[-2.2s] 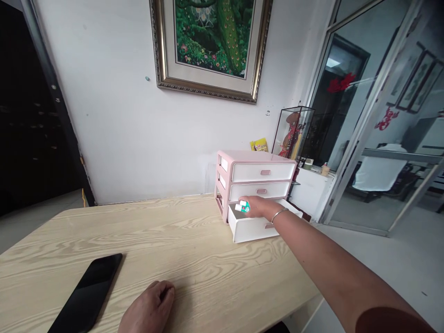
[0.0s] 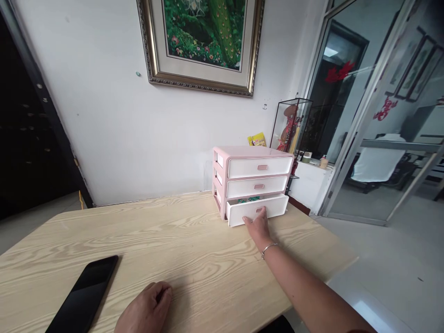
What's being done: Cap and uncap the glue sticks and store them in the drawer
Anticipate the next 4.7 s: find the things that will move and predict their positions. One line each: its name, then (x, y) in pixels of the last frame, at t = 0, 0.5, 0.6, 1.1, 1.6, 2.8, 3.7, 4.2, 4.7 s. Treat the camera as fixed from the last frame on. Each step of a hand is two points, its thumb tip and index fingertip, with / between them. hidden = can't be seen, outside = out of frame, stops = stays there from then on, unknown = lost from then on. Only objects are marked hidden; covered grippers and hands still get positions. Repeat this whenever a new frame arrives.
left hand: (169, 288)/(171, 298) (169, 287)/(171, 299) (169, 286)/(172, 297) (165, 284)/(173, 283) (146, 254)/(147, 216) (140, 267)/(132, 218) (146, 262)/(136, 215) (148, 261)/(140, 215) (150, 255)/(143, 215)
right hand: (246, 216)/(263, 206) (243, 213)/(259, 202) (244, 214)/(260, 202) (209, 241)/(211, 222) (199, 230)/(194, 200) (209, 235)/(208, 196) (206, 233)/(205, 196) (207, 230)/(207, 195) (206, 229)/(205, 197)

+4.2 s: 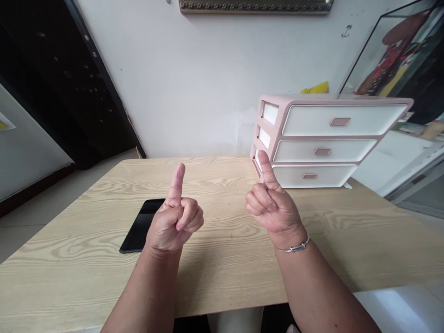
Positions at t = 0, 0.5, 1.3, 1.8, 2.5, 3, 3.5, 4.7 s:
left hand: (193, 211)/(181, 165) (193, 206)/(184, 166) (194, 206)/(185, 167) (196, 213)/(190, 174) (196, 217)/(189, 177) (192, 215)/(185, 176) (189, 213)/(182, 177) (212, 219)/(212, 225)
right hand: (258, 193)/(257, 152) (255, 192)/(253, 155) (254, 194)/(254, 157) (253, 201)/(248, 163) (252, 207)/(248, 169) stops

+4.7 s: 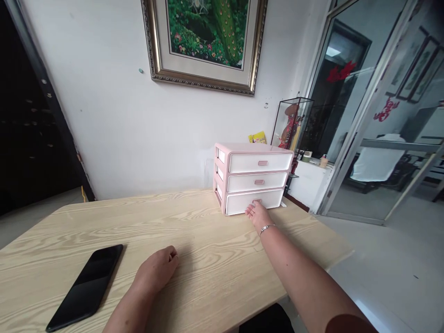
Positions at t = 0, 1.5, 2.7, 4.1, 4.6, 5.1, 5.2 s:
bunch of three green and white glue sticks: hidden (252, 209) (249, 210) hidden (256, 202) (219, 233) (201, 248)
left hand: (176, 256)/(176, 263) (174, 257)/(175, 263) (176, 256)/(175, 262) (175, 258)/(176, 263) (175, 257)/(177, 261) (170, 249)/(174, 251) (166, 249)/(170, 249)

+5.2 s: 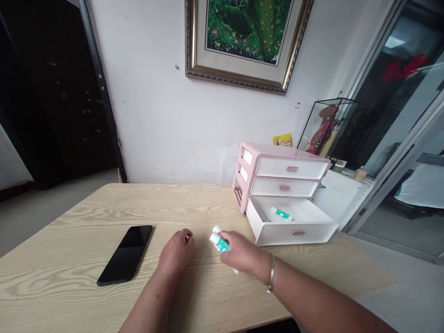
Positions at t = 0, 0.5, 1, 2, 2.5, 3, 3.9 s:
bunch of three green and white glue sticks: (222, 244) (200, 248) (197, 263) stops
pair of green and white glue sticks: hidden hidden hidden (271, 218) (270, 212) (269, 207) (222, 242)
left hand: (188, 237)/(191, 238) (179, 245)/(182, 237) (199, 275)/(193, 253) (191, 279)/(192, 261) unknown
right hand: (223, 257)/(215, 246) (199, 260)/(196, 243) (202, 263)/(200, 251) (273, 211)/(271, 207) unknown

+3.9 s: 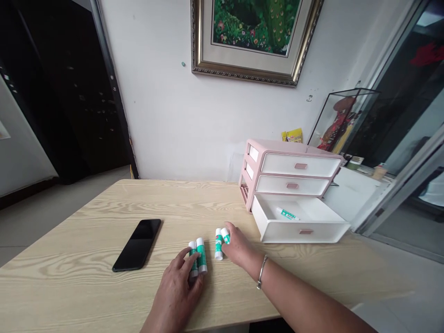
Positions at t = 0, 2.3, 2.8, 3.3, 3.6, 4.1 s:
pair of green and white glue sticks: (228, 238) (231, 251) stops
pair of green and white glue sticks: (288, 215) hidden (290, 221) (292, 221) (292, 203) (242, 238)
right hand: (224, 247)/(223, 226) (284, 222)/(283, 217) (289, 227)/(291, 225) (294, 230)/(293, 226) (282, 205)/(281, 203) (236, 242)/(235, 236)

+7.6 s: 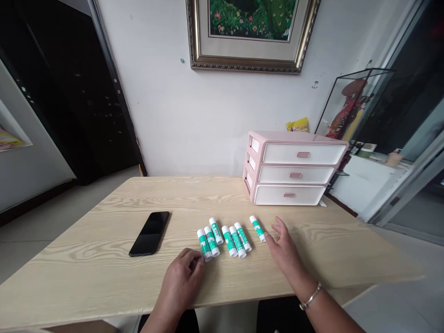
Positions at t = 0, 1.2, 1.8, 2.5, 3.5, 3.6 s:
green and white glue stick: (205, 244) (201, 244) (199, 241) (200, 228) (215, 245) (215, 245)
left hand: (201, 256)/(205, 261) (202, 248)/(198, 243) (201, 247)/(197, 243) (203, 231)/(201, 227) (223, 248)/(225, 242) (224, 249)/(225, 247)
right hand: (268, 232)/(276, 219) (268, 237)/(272, 227) (269, 239)/(268, 232) (248, 225)/(242, 218) (219, 230)/(220, 239) (218, 232)/(220, 240)

